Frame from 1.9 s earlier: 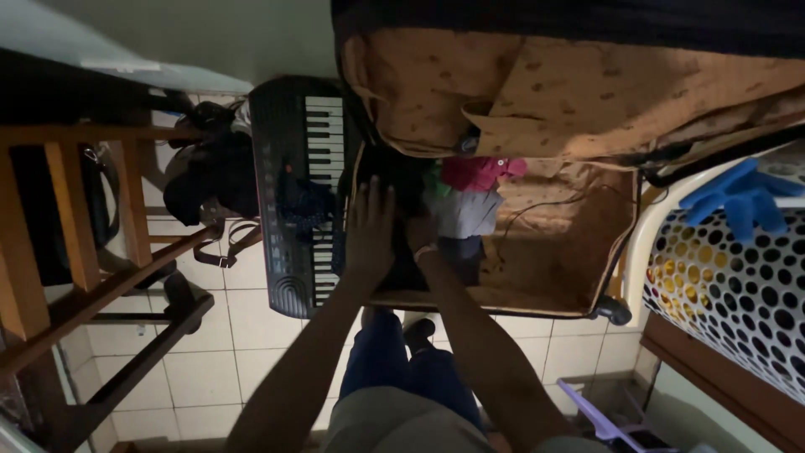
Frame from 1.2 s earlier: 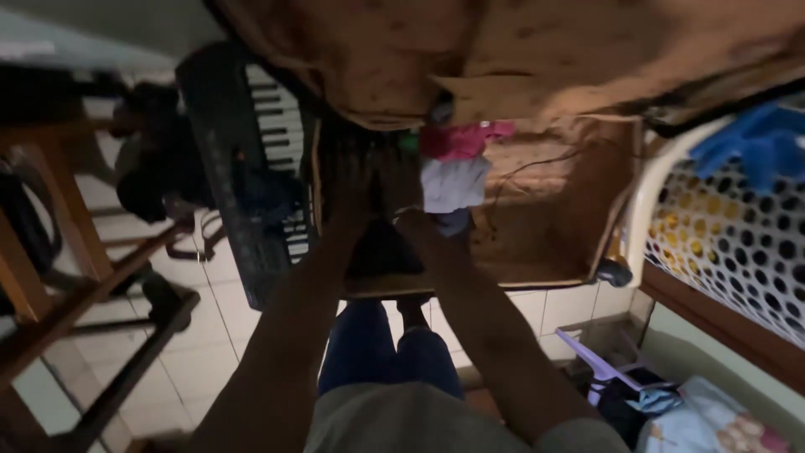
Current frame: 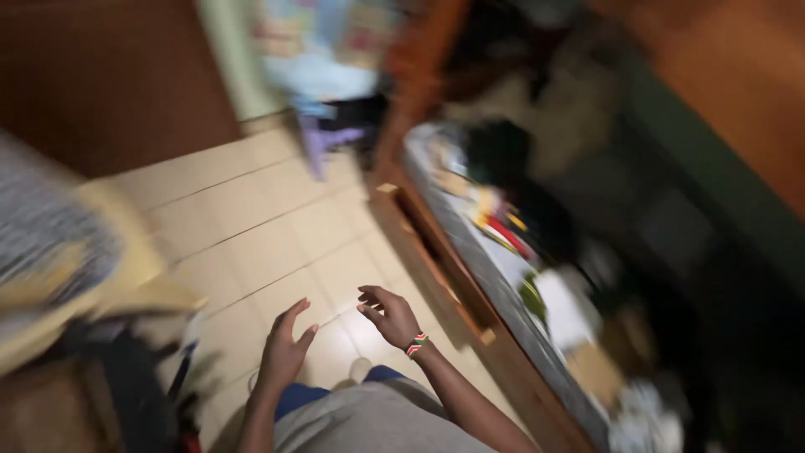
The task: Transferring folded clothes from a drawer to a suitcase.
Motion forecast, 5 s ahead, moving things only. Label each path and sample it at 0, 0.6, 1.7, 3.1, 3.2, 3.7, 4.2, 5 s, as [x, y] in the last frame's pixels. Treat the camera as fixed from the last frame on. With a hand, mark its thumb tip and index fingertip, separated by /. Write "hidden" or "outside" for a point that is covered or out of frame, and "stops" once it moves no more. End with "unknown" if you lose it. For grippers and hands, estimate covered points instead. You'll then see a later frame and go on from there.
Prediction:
white folded shirt with green logo: [566, 310] [566, 310] [560, 309] [487, 278] [486, 280] [527, 294] [526, 305] [559, 284]
left hand: [314, 327]/[303, 300] [444, 289]/[452, 271] [520, 273]/[522, 257] [475, 250]/[484, 239] [473, 251]/[483, 240] [520, 236]/[508, 239] [531, 283]/[533, 272] [572, 318]/[567, 298]
right hand: [358, 307]/[360, 288] [465, 300]/[466, 293] [549, 315]/[545, 313] [521, 302]/[518, 280] [518, 302]/[518, 280] [598, 308]/[597, 315] [592, 322]/[586, 301] [584, 352]/[584, 351]

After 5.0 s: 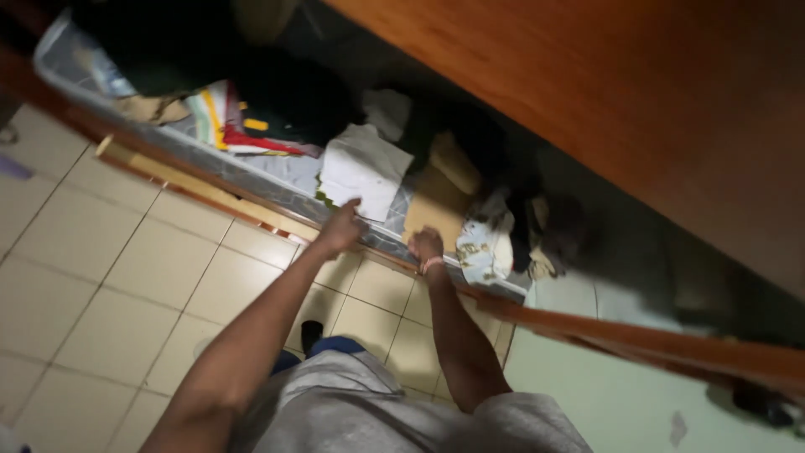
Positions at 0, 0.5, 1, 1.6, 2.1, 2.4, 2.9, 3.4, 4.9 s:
dark gray garment: [569, 229] [569, 229] [589, 239] [492, 240] [494, 230] [484, 240] [315, 275] outside outside
beige garment: [542, 245] [542, 245] [542, 245] [542, 245] [548, 258] [594, 267] [382, 273] outside outside
left hand: [368, 224]/[359, 198] [409, 271]/[413, 251] [485, 265]/[485, 259] [473, 241]/[474, 232] [470, 236]/[465, 225] [457, 250]/[451, 230] [337, 290]/[342, 275] outside outside
right hand: [415, 231]/[417, 228] [496, 256]/[509, 261] [571, 233]/[587, 235] [513, 265]/[517, 253] [568, 241]/[586, 237] [623, 274]/[628, 269] [375, 372]/[373, 330] outside/[5, 439] outside

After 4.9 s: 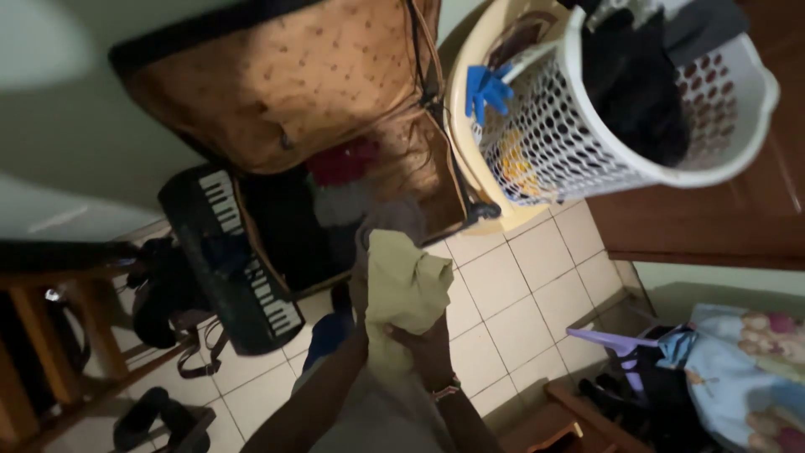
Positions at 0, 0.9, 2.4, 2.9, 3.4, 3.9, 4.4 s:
dark gray garment: [392, 221] [317, 184] [374, 181] [383, 156] [392, 152] [398, 144] [398, 144]
beige garment: [405, 289] [377, 150] [410, 74] stops
left hand: [377, 258]/[381, 242] [317, 200]/[303, 192] [364, 193]/[366, 197] [374, 179]/[370, 173] [360, 213]/[360, 192] [407, 219]/[406, 204] [453, 338]/[472, 328]
right hand: [389, 327]/[409, 288] [393, 174]/[404, 157] [399, 180]/[399, 165] [404, 160]/[399, 162] [385, 180]/[386, 172] [427, 190]/[425, 180] [475, 362]/[477, 353]

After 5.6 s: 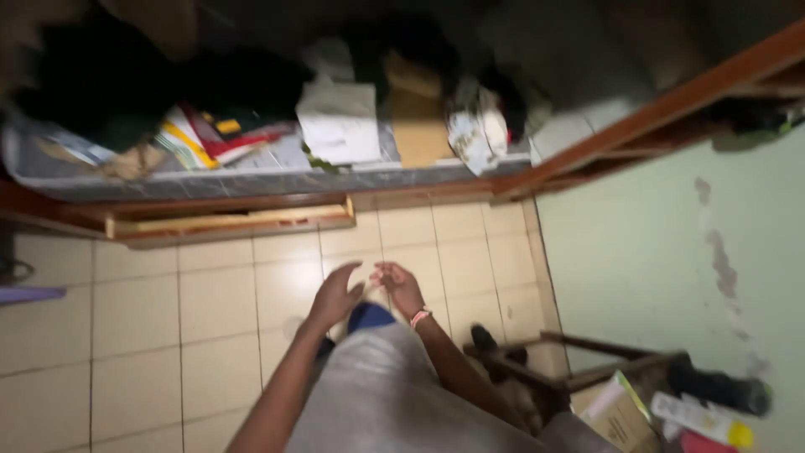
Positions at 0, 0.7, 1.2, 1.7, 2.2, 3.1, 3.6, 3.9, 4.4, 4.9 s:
olive green garment: [533, 111] [533, 111] [529, 87] [538, 118] [505, 150] [447, 325] outside outside outside outside
left hand: [363, 289]/[359, 266] [462, 214]/[457, 197] [499, 177]/[489, 165] [515, 142]/[498, 133] [474, 154]/[463, 145] [412, 322]/[409, 310] outside outside outside outside
right hand: [383, 277]/[377, 268] [498, 155]/[497, 154] [529, 100]/[538, 101] [513, 163]/[508, 154] [506, 121]/[529, 106] [438, 294]/[414, 271] outside outside outside outside

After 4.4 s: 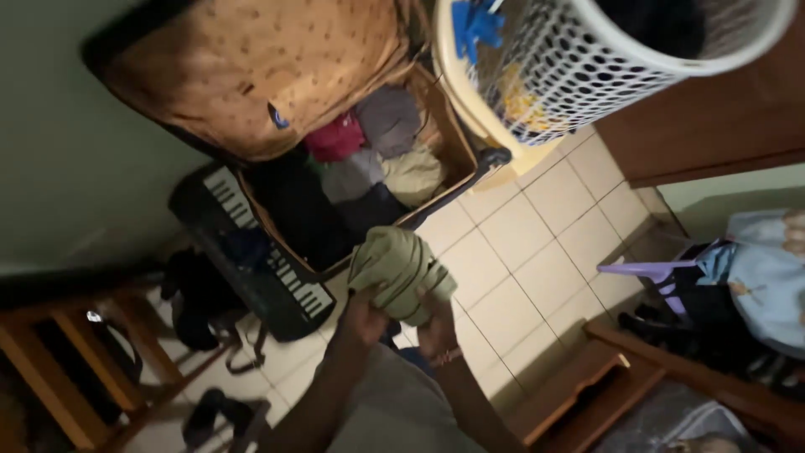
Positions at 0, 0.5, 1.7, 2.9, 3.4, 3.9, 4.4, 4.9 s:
olive green garment: [399, 274] [356, 158] [348, 135] hidden hidden hidden hidden hidden
left hand: [378, 288]/[382, 268] [350, 177]/[327, 168] [347, 179]/[346, 154] outside outside outside outside outside
right hand: [423, 291]/[423, 267] [382, 169]/[384, 148] [380, 172]/[381, 161] outside outside outside outside outside

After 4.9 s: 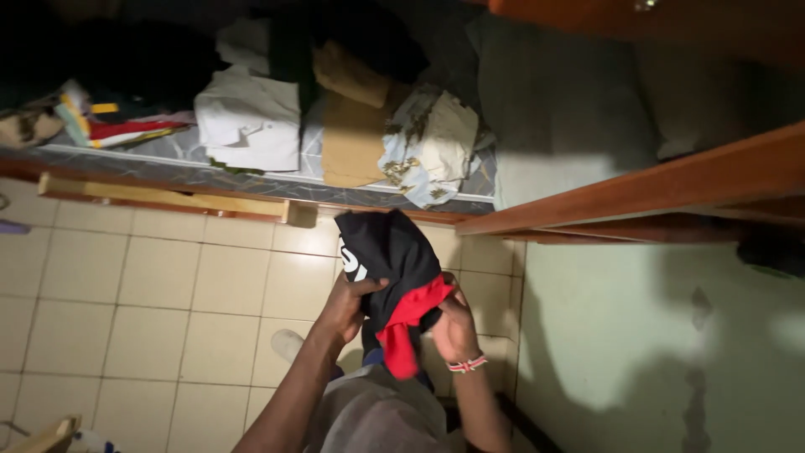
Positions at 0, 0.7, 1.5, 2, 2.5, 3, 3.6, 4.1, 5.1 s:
black and red shirt with white lettering: [390, 279] [310, 300] [364, 274] [334, 286] [311, 295] [313, 302] [227, 350] outside outside
cream shirt with red trim: [448, 138] [448, 138] [448, 138] [448, 138] [455, 128] [487, 101] [366, 250] outside outside
left hand: [385, 282]/[383, 257] [309, 338]/[311, 303] [305, 300]/[294, 273] [323, 293]/[339, 278] [302, 304]/[309, 285] [303, 314]/[316, 297] [222, 361]/[240, 341] outside outside
right hand: [443, 293]/[436, 271] [325, 313]/[324, 268] [372, 284]/[373, 251] [400, 222]/[388, 224] [439, 152]/[462, 138] [508, 137]/[506, 133] [402, 252]/[383, 220] outside outside

